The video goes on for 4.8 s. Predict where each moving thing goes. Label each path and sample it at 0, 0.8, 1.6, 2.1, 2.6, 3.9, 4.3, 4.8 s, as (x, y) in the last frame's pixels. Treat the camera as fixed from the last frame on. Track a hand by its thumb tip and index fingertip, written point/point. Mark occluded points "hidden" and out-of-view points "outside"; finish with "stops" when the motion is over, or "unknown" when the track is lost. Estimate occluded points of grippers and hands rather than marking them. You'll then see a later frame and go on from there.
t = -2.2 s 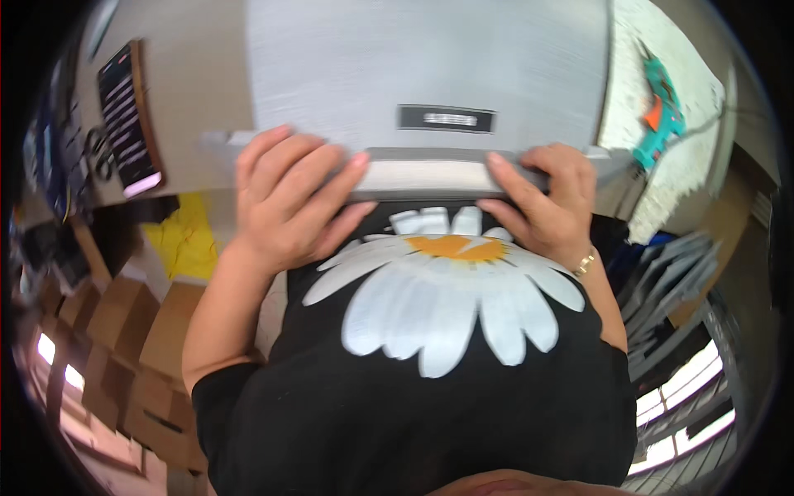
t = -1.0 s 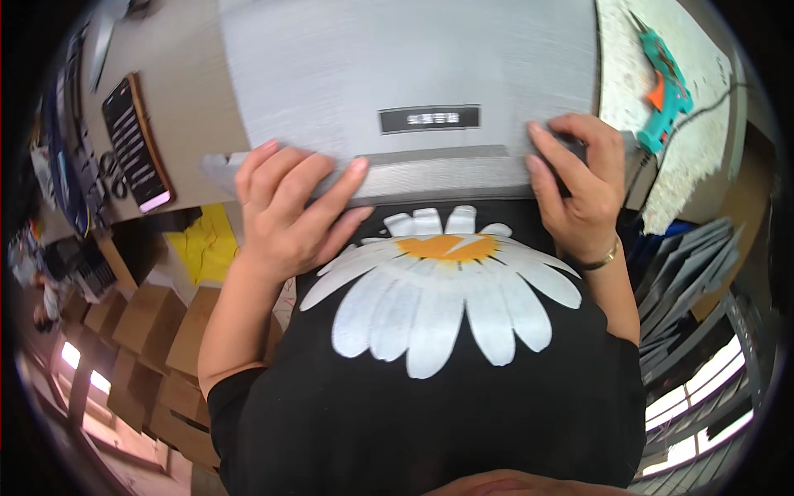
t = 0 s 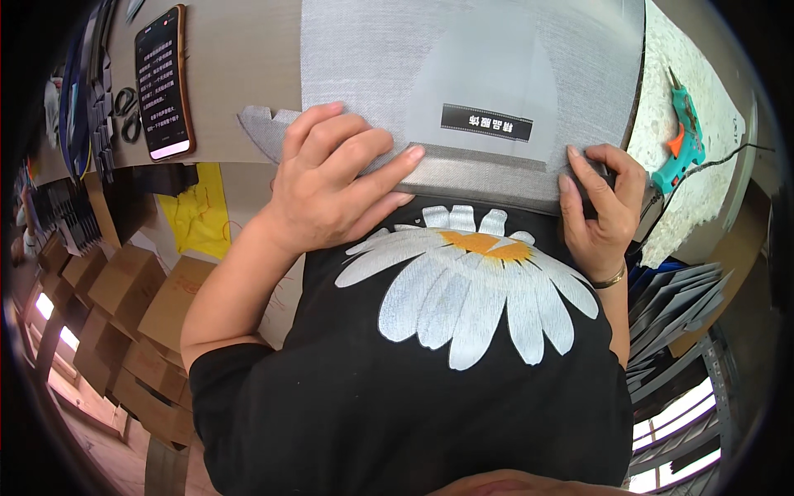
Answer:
left hand: (395, 197)/(417, 155) (395, 195)/(415, 160) (386, 191)/(417, 154) (415, 193)/(452, 156) (429, 188)/(476, 156) (412, 191)/(425, 149) (394, 188)/(405, 144) (390, 191)/(419, 150)
right hand: (568, 181)/(572, 152) (565, 182)/(571, 153) (526, 205)/(541, 174) (523, 205)/(539, 177) (507, 207)/(522, 170) (500, 206)/(509, 161) (518, 202)/(522, 160) (527, 207)/(543, 165)

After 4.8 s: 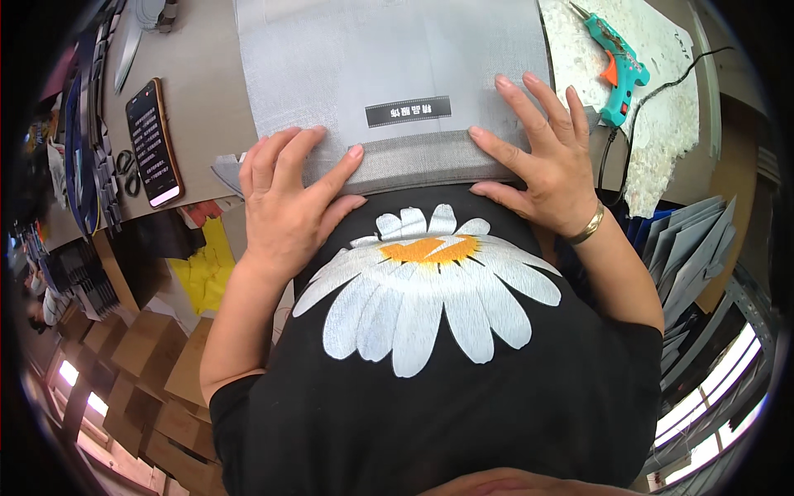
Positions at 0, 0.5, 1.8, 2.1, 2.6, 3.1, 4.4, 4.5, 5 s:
left hand: (349, 201)/(359, 157) (330, 203)/(340, 150) (310, 120)/(301, 52) (312, 104)/(290, 41) (321, 89)/(313, 28) (346, 76)/(351, 36) (357, 73)/(372, 30) stops
right hand: (482, 185)/(477, 138) (499, 178)/(489, 137) (497, 176)/(485, 150) (496, 174)/(483, 152) (499, 168)/(485, 151) (499, 180)/(486, 150) (539, 181)/(512, 153) (544, 182)/(515, 156) (521, 138)/(527, 110)

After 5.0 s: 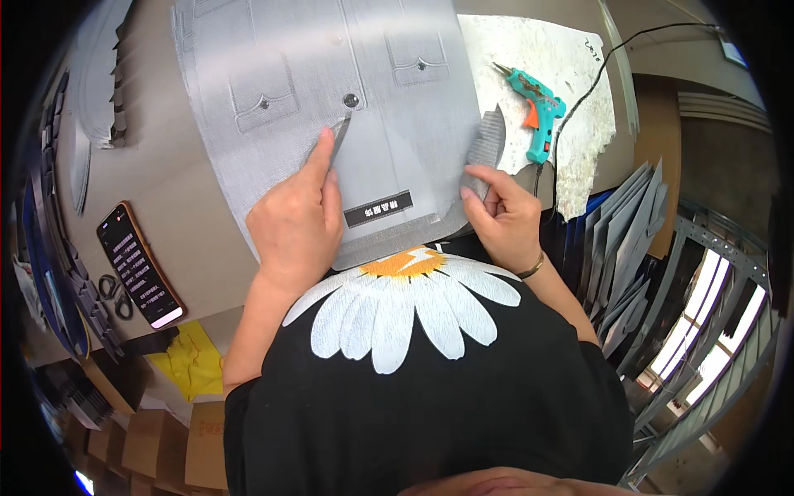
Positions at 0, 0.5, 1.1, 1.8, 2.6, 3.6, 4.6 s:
left hand: (324, 175)/(332, 132) (325, 181)/(328, 133) (327, 163)/(322, 132) (322, 158)/(326, 121) (310, 158)/(311, 119) (329, 144)/(333, 121) (339, 132)/(335, 127)
right hand: (466, 198)/(467, 174) (434, 180)/(421, 135) (417, 161)/(407, 128) (407, 152)/(392, 120) (400, 149)/(382, 114) (402, 149)/(380, 113) (395, 137)/(391, 121)

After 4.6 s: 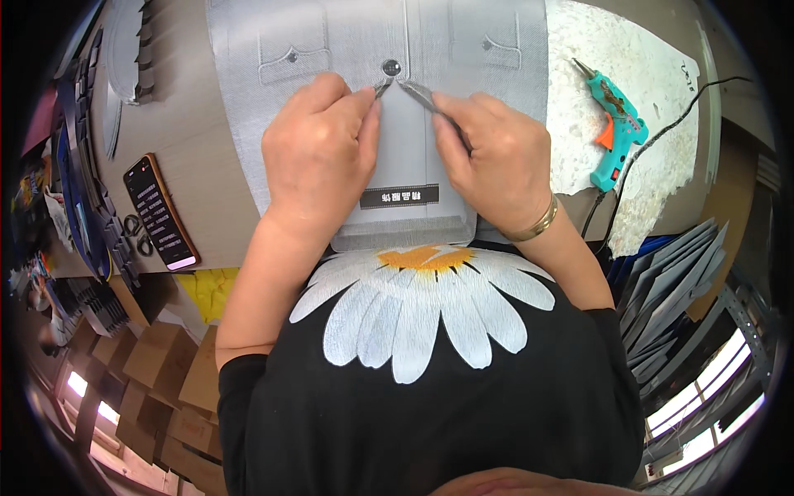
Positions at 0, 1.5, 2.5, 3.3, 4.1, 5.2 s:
gray collar strip: (403, 234) (400, 231) (394, 232) (395, 231) (395, 232) (372, 233)
teal hot glue gun: (619, 118) (619, 118) (619, 118) (617, 117) (664, 124) (383, 190)
left hand: (373, 107)/(369, 101) (343, 149)/(340, 95) (321, 178)/(291, 110) (312, 153)/(280, 98) (313, 206)/(297, 109) (293, 158)/(255, 100)
right hand: (439, 123)/(437, 104) (432, 127)/(440, 103) (470, 167)/(464, 104) (615, 154)/(631, 142) (656, 149)/(653, 118) (400, 220)/(398, 182)

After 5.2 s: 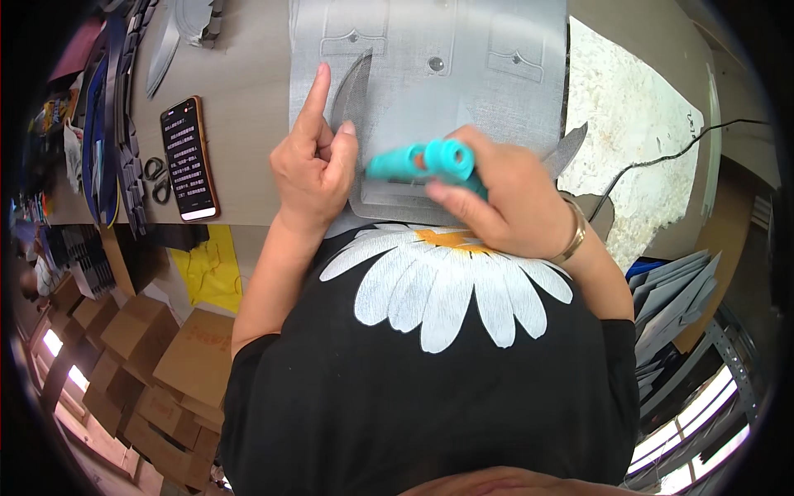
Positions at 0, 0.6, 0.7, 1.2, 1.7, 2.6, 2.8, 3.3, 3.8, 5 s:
gray collar strip: (403, 207) (414, 210) (420, 210) (421, 211) (426, 211) (423, 212) (424, 211) (428, 213) (420, 212) (419, 207)
gray paper shirt panel: (435, 58) (435, 58) (435, 58) (435, 58) (435, 58) (430, 44) (429, 44) (435, 55) (430, 55) (428, 57)
teal hot glue gun: (428, 162) (442, 130) (482, 99) (498, 100) (511, 98) (497, 84) (499, 81) (609, 128) (586, 129) (578, 129)
left hand: (342, 128)/(326, 65) (349, 128)/(352, 81) (350, 127)/(354, 83) (356, 127)/(360, 87) (384, 92)/(381, 74) (364, 89)/(366, 72) (366, 88)/(369, 73) (392, 93)/(392, 71) (404, 91)/(404, 82) (377, 126)/(383, 103)
right hand: (436, 193)/(440, 160) (436, 162)/(465, 130) (466, 128)/(498, 105) (481, 129)/(512, 114) (492, 124)/(517, 102) (472, 108)/(495, 90) (474, 108)/(494, 86) (602, 143)/(588, 129) (572, 151)/(567, 134) (561, 141)/(557, 122)

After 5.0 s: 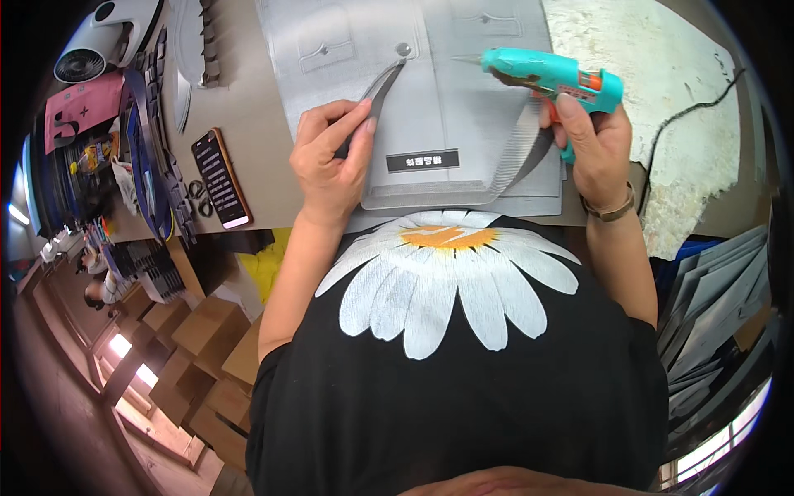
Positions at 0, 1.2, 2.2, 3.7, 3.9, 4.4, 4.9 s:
gray collar strip: (428, 197) (440, 182) stops
gray paper shirt panel: (403, 47) (398, 16) stops
teal hot glue gun: (558, 79) hidden hidden (594, 114) (596, 118) (625, 188) (573, 197)
left hand: (369, 125)/(367, 103) (358, 81)/(366, 45) (391, 55)/outside unknown

